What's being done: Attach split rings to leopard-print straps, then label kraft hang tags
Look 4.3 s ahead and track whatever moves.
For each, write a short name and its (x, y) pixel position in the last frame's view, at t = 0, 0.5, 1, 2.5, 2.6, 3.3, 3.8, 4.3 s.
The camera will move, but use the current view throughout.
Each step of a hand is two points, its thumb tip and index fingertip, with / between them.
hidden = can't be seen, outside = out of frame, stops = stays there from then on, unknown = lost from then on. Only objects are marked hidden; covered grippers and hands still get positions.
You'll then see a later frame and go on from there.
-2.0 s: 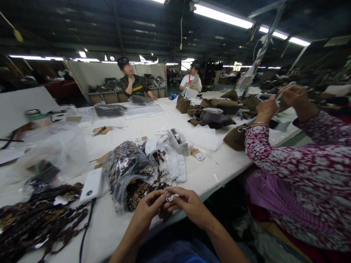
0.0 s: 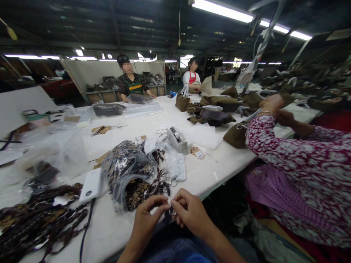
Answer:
leopard-print flower charm with split ring: (171, 213) (172, 198) (176, 203) (171, 198) (169, 198) (67, 208) hidden hidden
dark brown braided strap: (161, 187) (160, 196) (161, 196) (167, 201) (167, 202) (93, 219) outside outside
left hand: (168, 205)/(167, 204) (155, 194)/(155, 187) (155, 212)/(165, 212) (169, 194)/(170, 191) (168, 193)/(168, 189) (80, 202)/(80, 192) (136, 200)/(142, 195) (159, 187)/(162, 185)
right hand: (170, 202)/(173, 206) (177, 196)/(177, 194) (179, 194)/(178, 196) (172, 187)/(175, 192) (172, 188)/(173, 193) (175, 198)/(174, 185) (174, 194)/(171, 190) (173, 184)/(172, 180)

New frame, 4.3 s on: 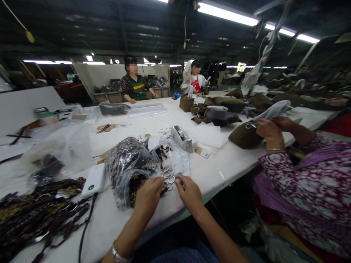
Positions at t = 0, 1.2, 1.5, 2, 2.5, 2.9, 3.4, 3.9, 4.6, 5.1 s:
silver split ring: (171, 180) (181, 192) (179, 198) (181, 204) (184, 203) (186, 201) (179, 207) (172, 217) (173, 214) (177, 210)
leopard-print flower charm: hidden hidden hidden hidden hidden hidden (145, 194) (169, 210) (169, 212) (174, 219)
left hand: (162, 184)/(166, 182) (177, 193)/(175, 189) (177, 198)/(176, 193) (176, 205)/(177, 206) (169, 202)/(173, 199) (153, 188)/(156, 184) (150, 181)/(152, 181) (171, 205)/(170, 194) (165, 203)/(164, 197) (169, 212)/(169, 208)
right hand: (177, 181)/(176, 178) (190, 189)/(184, 190) (187, 192)/(181, 191) (185, 199)/(184, 202) (186, 195)/(184, 201) (189, 194)/(186, 200) (181, 201)/(178, 207) (173, 215)/(171, 222) (175, 215)/(172, 221) (180, 202)/(178, 206)

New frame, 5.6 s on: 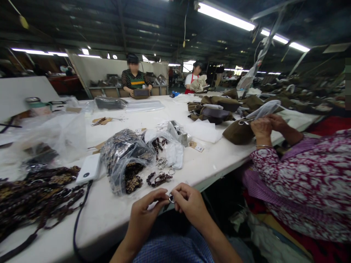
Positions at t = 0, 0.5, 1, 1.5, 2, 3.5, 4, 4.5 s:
silver split ring: (171, 197) (169, 202) (173, 194) (182, 186) (182, 185) hidden hidden hidden
leopard-print flower charm: (167, 204) (168, 209) (173, 199) (181, 190) (181, 189) hidden hidden hidden
dark brown braided strap: (159, 180) (159, 180) (159, 180) (166, 175) (170, 184) hidden hidden hidden
left hand: (166, 201)/(166, 196) (166, 203)/(163, 194) (174, 193)/(169, 186) (171, 179)/(173, 174) (172, 184)/(174, 182) unknown
right hand: (172, 191)/(173, 199) (171, 199)/(172, 207) (177, 195)/(173, 200) (185, 183)/(181, 185) (185, 179)/(181, 181) (177, 185)/(173, 181) (170, 178)/(168, 176) (174, 180)/(168, 177)

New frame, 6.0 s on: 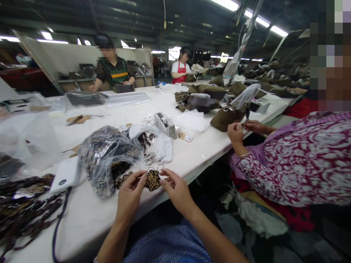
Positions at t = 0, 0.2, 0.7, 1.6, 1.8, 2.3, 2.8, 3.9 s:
leopard-print flower charm: (153, 180) (155, 178) (157, 177) (154, 189) (151, 186) (152, 178) (154, 179) (146, 179)
left hand: (146, 176)/(145, 173) (150, 174)/(149, 170) (151, 170)/(154, 176) (148, 180)/(149, 186) (148, 175)/(150, 178) (144, 164)/(148, 169) (150, 171)/(154, 173) (151, 170)/(154, 173)
right hand: (162, 181)/(161, 172) (161, 175)/(159, 174) (165, 172)/(160, 170) (157, 182)/(155, 182) (155, 180)/(154, 180) (155, 171)/(155, 173) (161, 173)/(157, 173) (160, 167)/(159, 168)

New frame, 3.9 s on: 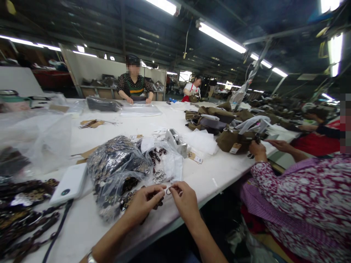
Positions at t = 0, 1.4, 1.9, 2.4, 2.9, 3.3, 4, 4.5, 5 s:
silver split ring: (168, 191) (185, 180) (182, 182) (178, 185) (175, 187) (174, 187) (167, 193) (171, 200) (175, 196)
leopard-print flower charm: (158, 202) hidden hidden hidden hidden (165, 202) (161, 205) (166, 205) (169, 200)
right hand: (172, 189)/(170, 189) (188, 174)/(184, 176) unknown

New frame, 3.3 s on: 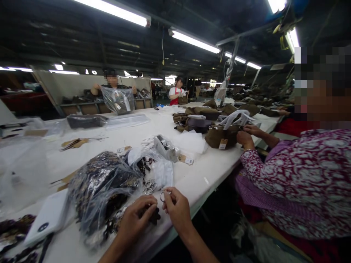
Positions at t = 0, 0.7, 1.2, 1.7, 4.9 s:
silver split ring: (163, 197) (156, 205) (161, 211) (165, 205) (165, 185)
leopard-print flower charm: (155, 215) (151, 219) (156, 218) (158, 212) (162, 189)
left hand: (155, 206)/(157, 208) (153, 207)/(154, 210) (157, 212)/(156, 213) (149, 215)/(151, 205) unknown
right hand: (165, 192)/(162, 192) (157, 197)/(156, 203) (162, 209)/(162, 206) (166, 203)/(164, 202) (168, 186)/(163, 182)

